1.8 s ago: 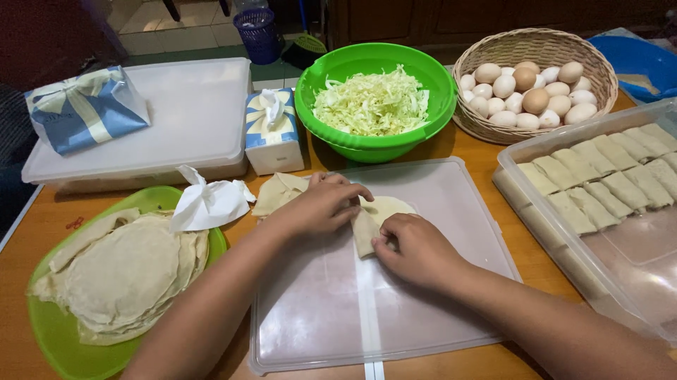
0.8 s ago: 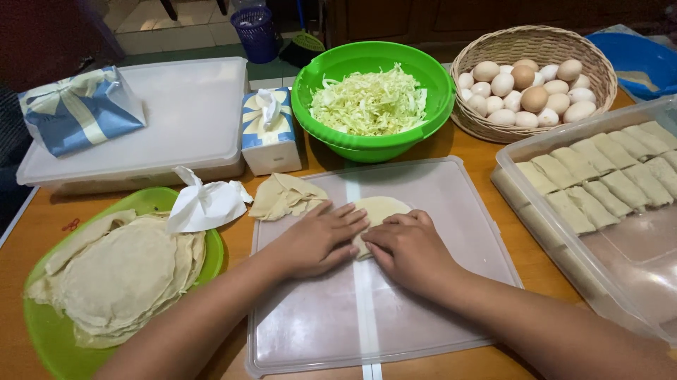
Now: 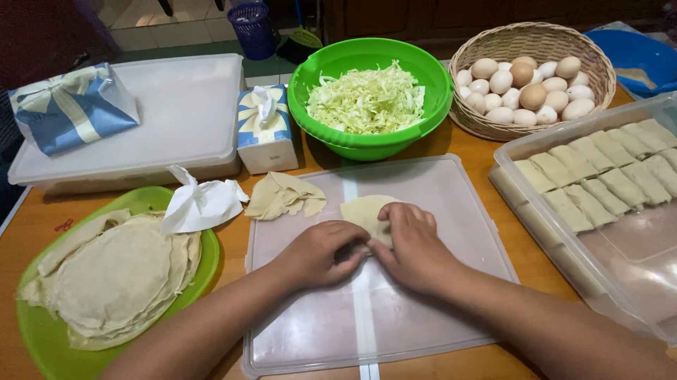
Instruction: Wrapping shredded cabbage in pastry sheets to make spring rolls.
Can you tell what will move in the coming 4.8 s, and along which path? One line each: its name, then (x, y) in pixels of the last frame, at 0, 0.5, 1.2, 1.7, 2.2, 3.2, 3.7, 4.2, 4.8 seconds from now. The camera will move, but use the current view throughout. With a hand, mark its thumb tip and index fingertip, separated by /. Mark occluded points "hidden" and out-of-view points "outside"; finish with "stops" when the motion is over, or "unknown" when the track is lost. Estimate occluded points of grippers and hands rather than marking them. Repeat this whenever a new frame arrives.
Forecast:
left hand: (361, 257)/(365, 239) (366, 267)/(368, 249) (367, 268)/(370, 248) (360, 255)/(368, 244) (354, 234)/(359, 221) (350, 237)/(364, 215) (358, 254)/(377, 221) (356, 274)/(369, 226) (353, 257)/(355, 232)
right hand: (373, 245)/(383, 218) (403, 226)/(421, 225) (400, 226)/(407, 203) (380, 247)/(377, 194) (381, 253)/(360, 213) (382, 257)/(374, 244) (385, 264)/(374, 245) (381, 253)/(372, 230) (379, 255)/(366, 233)

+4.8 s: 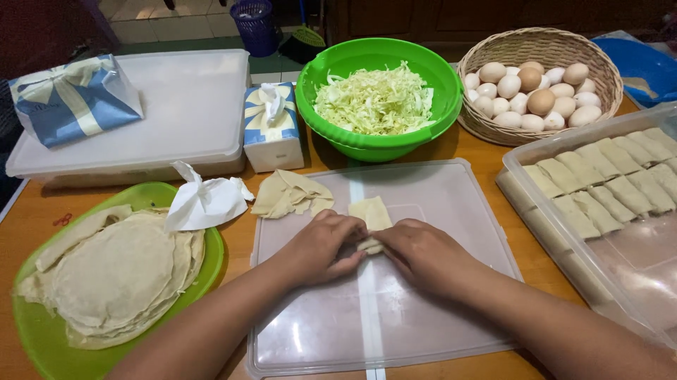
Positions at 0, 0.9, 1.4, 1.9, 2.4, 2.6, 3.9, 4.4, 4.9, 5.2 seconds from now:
pastry wrapper folded into a spring roll: (371, 224) (368, 217) (372, 217) (365, 216) (363, 208) (361, 206) (367, 216) (361, 216) (360, 215) (360, 222)
left hand: (360, 258)/(363, 233) (354, 223)/(351, 218) (351, 236)/(363, 222) (357, 240)/(352, 217) (351, 221)/(349, 206) (346, 213)/(345, 200) (348, 235)/(364, 206) (353, 230)/(355, 199) (352, 223)/(353, 194) (350, 219)/(353, 199)
right hand: (386, 256)/(374, 233) (377, 213)/(377, 211) (389, 196)/(383, 193) (383, 232)/(372, 216) (376, 207)/(371, 198) (377, 205)/(370, 194) (380, 200)/(367, 201) (372, 225)/(361, 204) (372, 217)/(360, 206) (372, 220)/(360, 212)

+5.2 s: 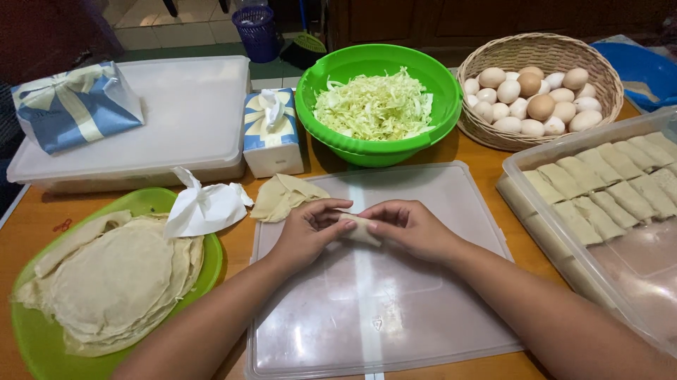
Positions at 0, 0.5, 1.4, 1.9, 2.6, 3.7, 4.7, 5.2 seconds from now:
pastry wrapper folded into a spring roll: (359, 228) (363, 234) (620, 259) (617, 270) (611, 272) hidden hidden hidden
left hand: (349, 225)/(351, 205) (354, 233)/(353, 203) (363, 262)/(373, 235) (364, 260)/(373, 235) (363, 259)/(372, 238) (341, 260)/(334, 253) (70, 336)/(63, 323) (134, 308)/(125, 296)
right hand: (370, 227)/(359, 218) (368, 236)/(357, 219) (622, 240)/(620, 250) (625, 264)/(615, 262) (631, 243)/(624, 235) (344, 227)/(351, 223) (224, 277)/(208, 270) (183, 275)/(160, 265)

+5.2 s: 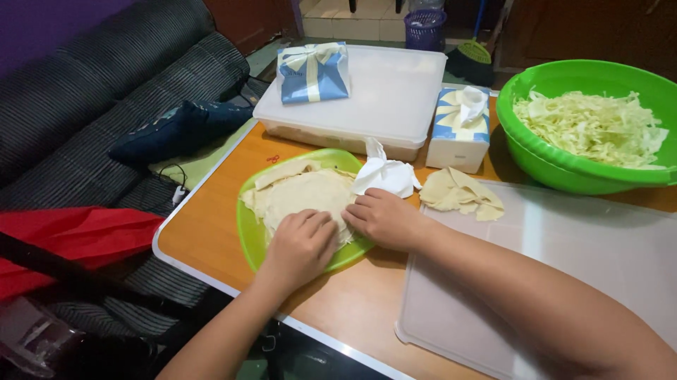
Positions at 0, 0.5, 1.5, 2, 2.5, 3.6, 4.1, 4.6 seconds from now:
left hand: (333, 237)/(333, 225) (339, 236)/(337, 219) (332, 225)/(330, 220) (326, 227)/(322, 221) (323, 221)/(315, 211) (305, 211)/(305, 202) (282, 235)/(284, 217) (276, 216)/(279, 212)
right hand: (362, 227)/(348, 212) (361, 226)/(344, 211) (340, 224)/(334, 211) (338, 212)/(337, 207) (331, 215)/(329, 206) (313, 229)/(307, 202) (313, 217)/(300, 208) (304, 208)/(309, 204)

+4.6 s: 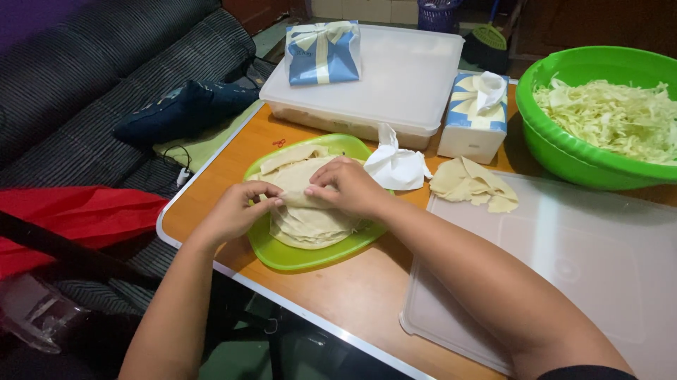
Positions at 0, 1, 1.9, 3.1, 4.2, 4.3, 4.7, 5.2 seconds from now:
round pastry sheet: (298, 187) (305, 179) (311, 177) (341, 161) (407, 144) (441, 147) (548, 230) (557, 275)
left hand: (280, 204)/(284, 199) (289, 194)/(289, 188) (292, 172)/(294, 171) (336, 131)/(337, 127) (389, 96)/(395, 90) (423, 98)/(429, 92) (529, 199)/(536, 192) (590, 241)/(589, 234)
right hand: (309, 195)/(314, 192) (310, 184)/(316, 189) (320, 163)/(324, 177) (362, 132)/(353, 150) (442, 100)/(429, 120) (490, 99)/(471, 121) (597, 213)/(570, 223) (607, 289)/(589, 270)

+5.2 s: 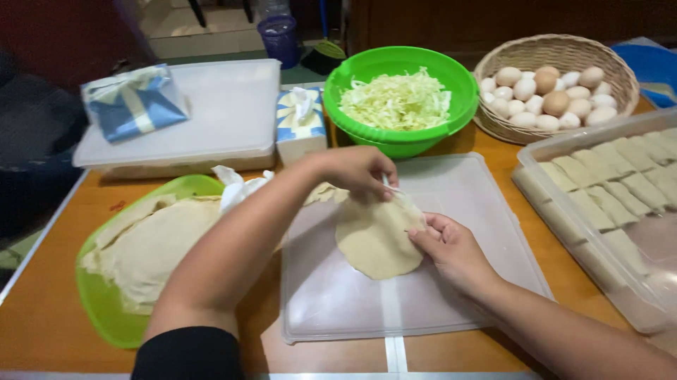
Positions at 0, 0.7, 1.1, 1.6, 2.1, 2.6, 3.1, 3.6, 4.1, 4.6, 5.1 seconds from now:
round pastry sheet: (380, 234) (391, 238) (393, 237) (409, 182) (395, 236) (394, 235) stops
crumpled white tissue: (241, 188) (241, 188) (241, 188) (241, 188) (241, 188) (241, 188) (241, 188) (241, 188) (242, 165) (254, 135) (229, 125)
left hand: (390, 200)/(392, 195) (406, 209)/(409, 199) (371, 198)/(387, 206) (372, 185)/(375, 177) (367, 212)/(369, 204) (369, 211)/(367, 203) (359, 203)/(362, 193) (306, 189)/(312, 170) (238, 173)/(228, 155) (247, 132)/(248, 124) (309, 125)/(296, 122)
right hand: (411, 231)/(403, 222) (401, 223)/(395, 220) (404, 215)/(392, 222) (433, 181)/(416, 179) (414, 213)/(400, 213) (410, 212)/(395, 207) (416, 198)/(408, 185) (398, 187)/(395, 178) (385, 189)/(383, 177) (385, 188)/(383, 181) (374, 189)/(384, 191)

